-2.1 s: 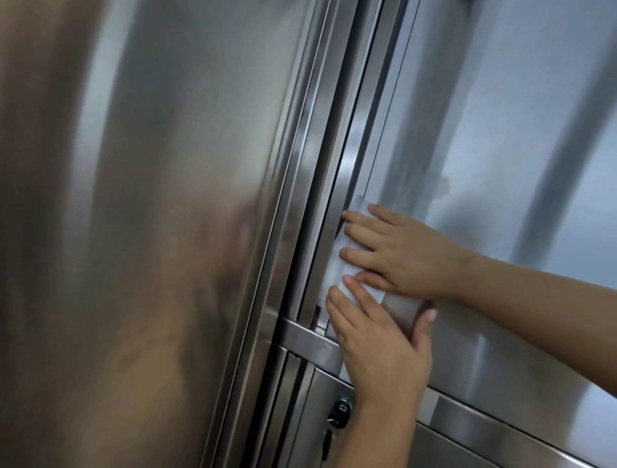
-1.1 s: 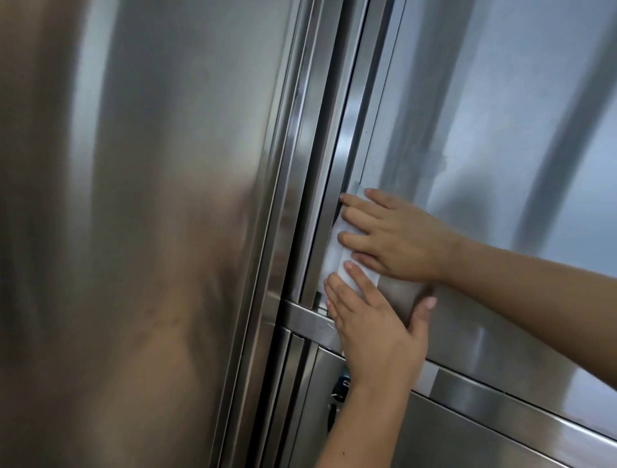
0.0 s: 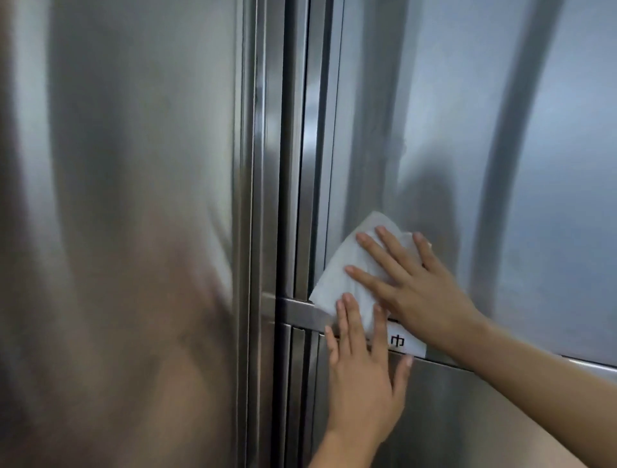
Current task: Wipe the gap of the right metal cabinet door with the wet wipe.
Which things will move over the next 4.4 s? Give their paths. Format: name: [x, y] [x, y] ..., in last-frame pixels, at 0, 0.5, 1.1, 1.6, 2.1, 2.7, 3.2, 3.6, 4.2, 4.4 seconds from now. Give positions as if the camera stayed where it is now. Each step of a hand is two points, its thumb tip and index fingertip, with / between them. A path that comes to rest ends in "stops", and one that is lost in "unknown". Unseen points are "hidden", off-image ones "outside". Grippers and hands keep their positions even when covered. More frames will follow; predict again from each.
white wet wipe: [364, 272] [356, 290] [323, 301] [312, 374] [308, 382] [310, 374] [308, 370] [307, 344] [306, 375] [305, 380]
left hand: [404, 345]/[372, 304] [351, 383]/[338, 338] [303, 437]/[295, 385] [278, 467]/[287, 417] [270, 467]/[275, 406] outside/[271, 410] outside/[270, 414] outside/[268, 422] outside/[269, 441] outside/[277, 456]
right hand: [377, 292]/[351, 257] [356, 302]/[352, 267] [315, 342]/[298, 287] [297, 409]/[297, 358] [288, 410]/[292, 365] [282, 401]/[290, 355] [286, 396]/[290, 351] [276, 375]/[286, 327] [285, 408]/[286, 360] [279, 418]/[283, 367]

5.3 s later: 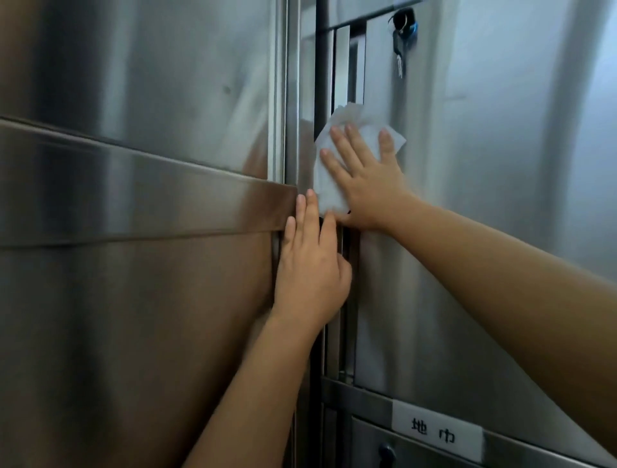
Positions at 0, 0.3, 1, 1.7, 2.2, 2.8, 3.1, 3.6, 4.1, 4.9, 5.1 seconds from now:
white wet wipe: [351, 156] [352, 160] [353, 65] [350, 72] [350, 64] [348, 62] [349, 105] [348, 105] [347, 176] [348, 292] [348, 309]
left hand: [330, 254]/[329, 208] [330, 263]/[327, 220] [338, 207]/[312, 157] [351, 202]/[317, 158] [347, 206]/[314, 157] [349, 208]/[314, 160] [345, 213]/[313, 165] [342, 230]/[313, 183] [321, 349]/[299, 282] [303, 410]/[285, 338] [305, 413]/[287, 340]
right hand: [322, 203]/[323, 140] [321, 207]/[324, 140] [308, 122]/[320, 48] [313, 118]/[320, 52] [313, 107]/[319, 42] [310, 115]/[323, 35] [314, 149]/[325, 83] [310, 148]/[317, 84] [310, 216]/[317, 154] [319, 329]/[333, 281] [322, 345]/[332, 294]

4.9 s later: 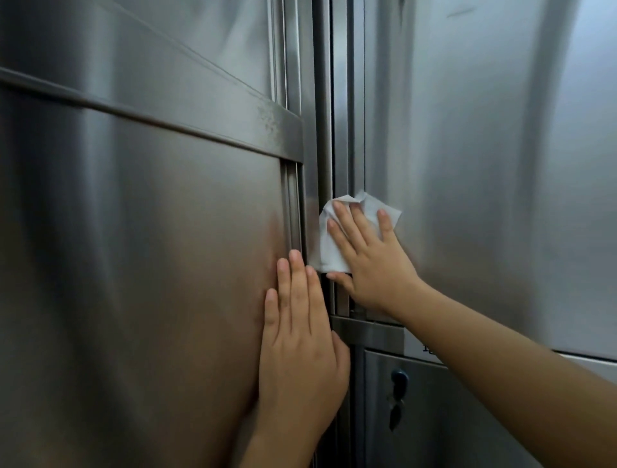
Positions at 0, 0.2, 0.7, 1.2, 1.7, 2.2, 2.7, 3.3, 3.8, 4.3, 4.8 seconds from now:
white wet wipe: [355, 230] [355, 247] [356, 292] [360, 320] [357, 280] [360, 253] [364, 320] [356, 108] [356, 181] [354, 37] outside
left hand: [323, 330]/[300, 267] [325, 334]/[303, 268] [328, 329]/[304, 270] [324, 325]/[303, 274] [325, 334]/[305, 274] [323, 336]/[305, 274] [333, 328]/[307, 271] [335, 248]/[314, 193] [334, 250]/[312, 193] [354, 127]/[321, 76] [342, 137]/[311, 84]
right hand: [329, 266]/[339, 222] [332, 283]/[339, 235] [332, 323]/[338, 276] [337, 360]/[342, 309] [329, 314]/[335, 267] [341, 280]/[340, 240] [352, 353]/[342, 308] [332, 133]/[324, 88] [333, 211]/[337, 171] [326, 75]/[322, 29] [324, 14]/outside

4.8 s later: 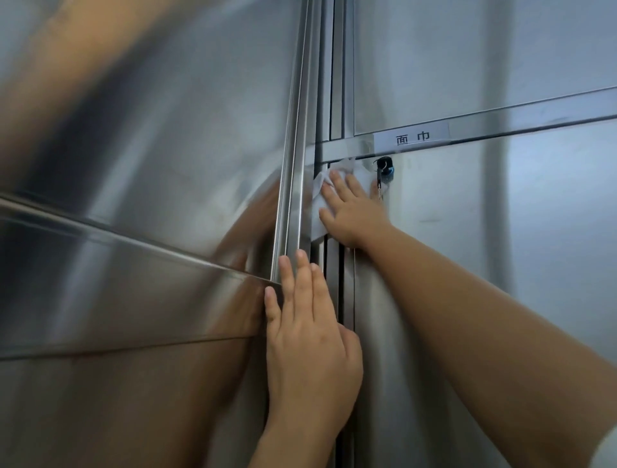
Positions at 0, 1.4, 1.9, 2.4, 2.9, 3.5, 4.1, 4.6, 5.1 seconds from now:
white wet wipe: [341, 195] outside outside outside outside outside outside outside outside
left hand: [334, 323]/[308, 267] outside outside outside outside outside outside outside outside
right hand: [322, 205]/[324, 175] outside outside outside outside outside outside outside outside

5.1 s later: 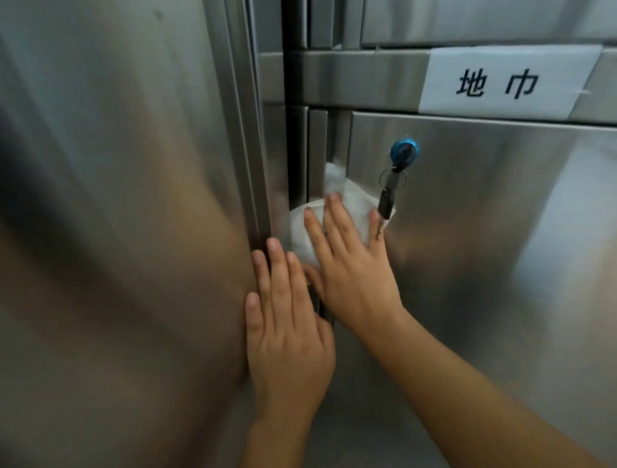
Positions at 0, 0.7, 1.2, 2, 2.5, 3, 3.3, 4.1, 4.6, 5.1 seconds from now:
white wet wipe: [337, 216] [339, 169] [340, 241] [344, 266] [342, 300] [333, 308] [332, 354] [333, 383] [342, 345] [348, 295]
left hand: [300, 306]/[278, 251] [298, 301]/[269, 245] [299, 298]/[272, 246] [302, 339]/[281, 285] [303, 378]/[288, 325] [307, 405]/[289, 357] [299, 413]/[290, 365] [301, 417]/[294, 367] [305, 407]/[298, 357] [309, 375]/[300, 324]
right hand: [306, 252]/[319, 199] [289, 188]/[299, 124] [303, 289]/[305, 223] [309, 309]/[306, 262] [317, 342]/[312, 297] [316, 349]/[310, 305] [323, 392]/[311, 352] [318, 416]/[306, 384] [332, 379]/[317, 341] [330, 337]/[316, 296]

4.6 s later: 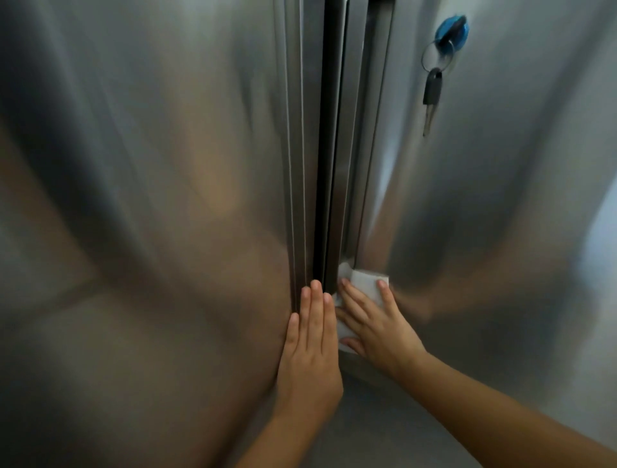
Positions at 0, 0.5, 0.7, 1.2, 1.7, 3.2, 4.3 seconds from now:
white wet wipe: [361, 301] [372, 236] [370, 272] [371, 227] [363, 140] [358, 219] [347, 322]
left hand: [319, 346]/[316, 288] [328, 306]/[322, 242] [329, 303]/[326, 242] [333, 278]/[328, 209] [353, 237]/[334, 152] [345, 335]/[325, 280] [318, 393]/[311, 337]
right hand: [348, 337]/[335, 293] [350, 282]/[338, 234] [350, 323]/[342, 274] [343, 277]/[338, 227] [336, 184]/[339, 129] [333, 258]/[331, 202] [334, 357]/[319, 316]

